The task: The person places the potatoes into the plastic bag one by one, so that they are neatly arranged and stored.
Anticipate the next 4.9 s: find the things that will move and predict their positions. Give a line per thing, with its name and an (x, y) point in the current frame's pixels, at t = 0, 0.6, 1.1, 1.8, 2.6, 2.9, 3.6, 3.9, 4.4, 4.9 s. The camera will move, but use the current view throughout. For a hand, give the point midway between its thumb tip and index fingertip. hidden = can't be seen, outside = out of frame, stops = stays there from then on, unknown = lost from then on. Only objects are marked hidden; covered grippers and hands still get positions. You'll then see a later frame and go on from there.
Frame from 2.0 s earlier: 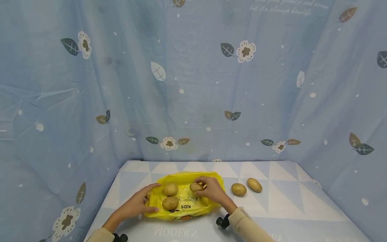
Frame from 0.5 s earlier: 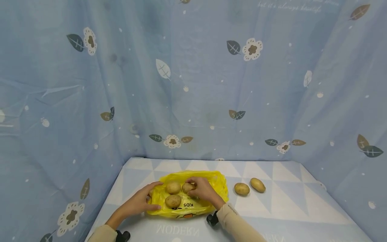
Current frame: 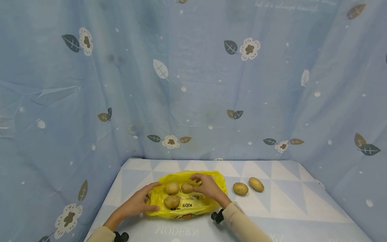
right hand: (188, 185) (209, 178) (230, 178) (251, 180) (254, 184) (253, 184) (253, 185) (253, 184) (253, 182) (250, 181)

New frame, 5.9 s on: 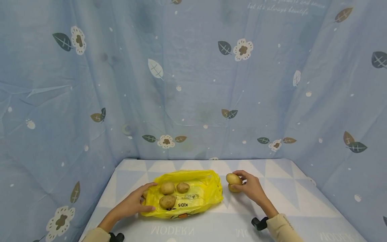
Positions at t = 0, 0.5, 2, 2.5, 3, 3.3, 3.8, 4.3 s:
oblong yellow potato: (233, 179) (226, 179) (208, 183) (201, 185) (195, 188) (192, 191) (188, 195) (185, 198)
right hand: (230, 180) (223, 180) (204, 184) (198, 187) (191, 190) (188, 193) (184, 197) (181, 199)

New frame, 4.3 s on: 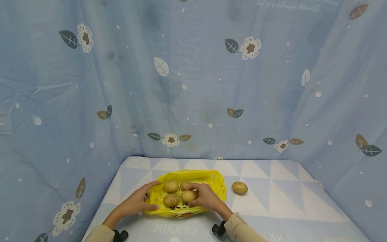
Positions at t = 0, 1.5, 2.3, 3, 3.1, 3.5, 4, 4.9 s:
right hand: (184, 198) (199, 187) (231, 184) (240, 186) stops

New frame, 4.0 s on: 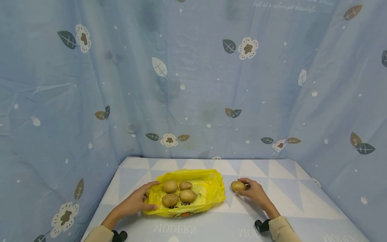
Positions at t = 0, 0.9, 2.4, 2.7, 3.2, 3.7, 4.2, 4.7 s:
round yellow-brown potato: (238, 187) (239, 185) (226, 179) (221, 179) (216, 181) (209, 183) (204, 186) (203, 187)
right hand: (235, 187) (236, 185) (222, 180) (218, 180) (212, 182) (205, 184) (200, 187) (199, 188)

